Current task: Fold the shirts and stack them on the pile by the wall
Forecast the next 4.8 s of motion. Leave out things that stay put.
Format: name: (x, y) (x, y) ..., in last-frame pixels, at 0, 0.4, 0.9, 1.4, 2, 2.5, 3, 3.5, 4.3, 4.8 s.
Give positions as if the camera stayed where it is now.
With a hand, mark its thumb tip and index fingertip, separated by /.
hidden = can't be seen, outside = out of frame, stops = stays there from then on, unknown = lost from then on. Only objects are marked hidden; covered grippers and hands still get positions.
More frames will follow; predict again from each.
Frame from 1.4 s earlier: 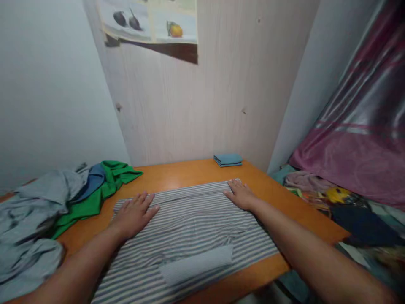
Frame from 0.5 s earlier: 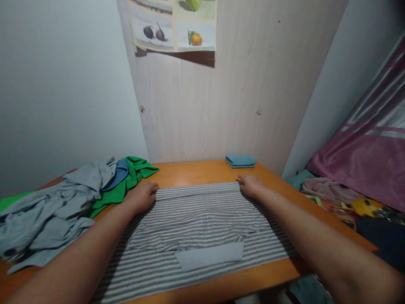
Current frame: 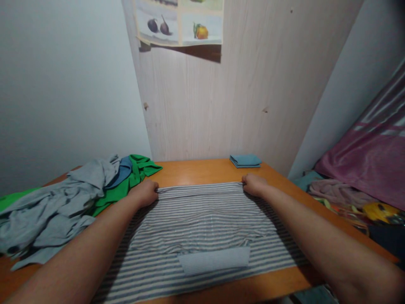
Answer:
grey and white striped shirt: (206, 232) (205, 232) (211, 244) (213, 247) (210, 247) (205, 246) stops
left hand: (154, 195)/(155, 196) (149, 197)/(150, 197) (134, 238)/(135, 234) (129, 267)/(133, 257) (137, 285)/(137, 266) (126, 291)/(131, 271) (115, 274)/(126, 255) (195, 239)/(190, 217) (217, 244)/(211, 218) (216, 244)/(211, 218)
right hand: (246, 187)/(243, 186) (260, 189)/(256, 185) (294, 221)/(283, 213) (301, 249)/(290, 234) (301, 255)/(289, 239) (307, 257)/(293, 241) (341, 247)/(323, 231) (256, 217)/(259, 205) (258, 219)/(262, 205) (214, 234)/(215, 215)

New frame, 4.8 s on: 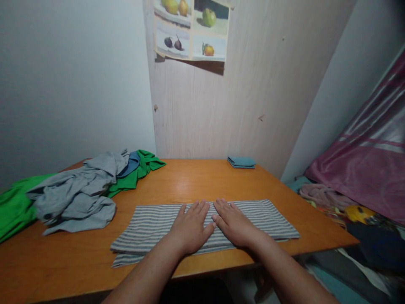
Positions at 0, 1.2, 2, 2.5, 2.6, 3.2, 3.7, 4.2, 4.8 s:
grey and white striped shirt: (206, 226) (214, 231) (200, 240) (200, 239) (200, 239) (201, 237) (192, 239) stops
left hand: (213, 225)/(210, 206) (131, 221)/(139, 212) (114, 237)/(121, 226) (136, 214)/(143, 209) (136, 214)/(145, 211) (136, 214)/(141, 213) (115, 240)/(118, 241) (127, 247)/(129, 238) (128, 222)/(135, 219)
right hand: (212, 218)/(213, 204) (209, 220)/(209, 206) (139, 237)/(135, 238) (144, 231)/(142, 230) (145, 232)/(141, 230) (135, 269)/(130, 256) (141, 252)/(138, 243) (139, 264)/(128, 256) (126, 283)/(117, 264)

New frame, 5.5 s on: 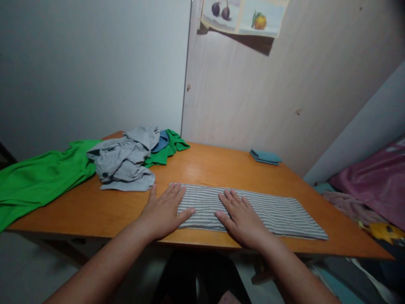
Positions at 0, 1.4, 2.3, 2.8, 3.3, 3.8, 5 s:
grey and white striped shirt: (239, 211) (239, 211) (239, 211) (239, 211) (239, 211) (239, 211) (260, 216)
left hand: (193, 209)/(187, 189) (198, 206)/(201, 194) (207, 208)/(202, 188) unknown
right hand: (216, 213)/(219, 195) (250, 195)/(258, 188) (270, 199)/(278, 193) unknown

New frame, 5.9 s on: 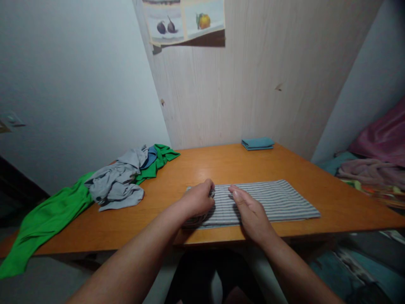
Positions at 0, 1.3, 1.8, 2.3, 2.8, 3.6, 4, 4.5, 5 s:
grey and white striped shirt: (247, 203) (239, 200) (239, 200) (235, 202) (232, 201) (226, 204) (225, 203) (227, 206) (227, 206)
left hand: (209, 201)/(215, 192) (223, 206)/(216, 190) (226, 210)/(215, 189) (228, 209)/(216, 188) (229, 209)/(217, 188) (229, 208)/(218, 189) (226, 206)/(218, 189) (224, 203)/(220, 190) (223, 203)/(219, 190)
right hand: (234, 193)/(227, 188) (229, 203)/(224, 195) (286, 182)/(283, 184) (283, 196)/(296, 202) (284, 188)/(281, 189) (235, 194)/(233, 190) (229, 180)/(230, 187) (220, 196)/(224, 186) (239, 178)/(236, 178)

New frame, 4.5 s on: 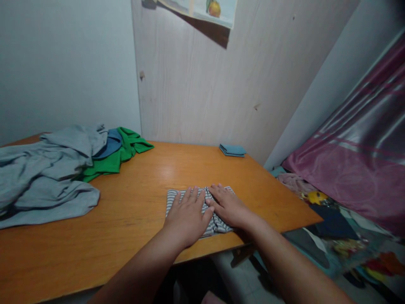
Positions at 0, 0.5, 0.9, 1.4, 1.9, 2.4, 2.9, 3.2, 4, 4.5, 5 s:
left hand: (212, 209)/(204, 194) (212, 209)/(203, 194) (202, 194)/(204, 190) (218, 189)/(215, 192) (224, 189)/(221, 190) (208, 190)/(213, 186) (210, 192)/(215, 195) (209, 195)/(213, 198) (208, 196)/(211, 198) (217, 203)/(212, 198) (213, 209)/(215, 197)
right hand: (207, 201)/(207, 190) (228, 184)/(222, 182) (247, 200)/(242, 196) (250, 226)/(243, 212) (250, 221)/(243, 216) (233, 230)/(226, 223) (244, 234)/(236, 229) (245, 229)/(239, 223) (234, 231)/(230, 220) (225, 248)/(221, 231) (225, 239)/(220, 216)

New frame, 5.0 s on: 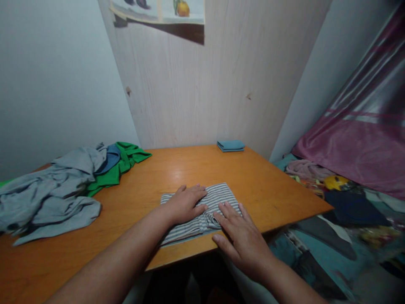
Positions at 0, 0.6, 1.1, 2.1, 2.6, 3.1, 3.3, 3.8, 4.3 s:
grey and white striped shirt: (202, 212) (203, 208) (205, 208) (185, 213) (184, 213) (192, 209) (188, 212) (188, 211) (189, 215)
left hand: (206, 208)/(209, 196) (211, 236)/(216, 223) (211, 252)/(214, 228) (178, 287)/(183, 271) (161, 200)/(163, 188) (163, 215)/(168, 217) (164, 232)/(168, 226) (166, 227)/(169, 222) (157, 227)/(160, 219)
right hand: (217, 237)/(212, 215) (231, 195)/(237, 203) (227, 198)/(234, 198) (160, 214)/(167, 216) (188, 213)/(191, 203) (214, 201)/(204, 191) (211, 193)/(205, 187) (192, 205)/(192, 202) (192, 229)/(182, 214)

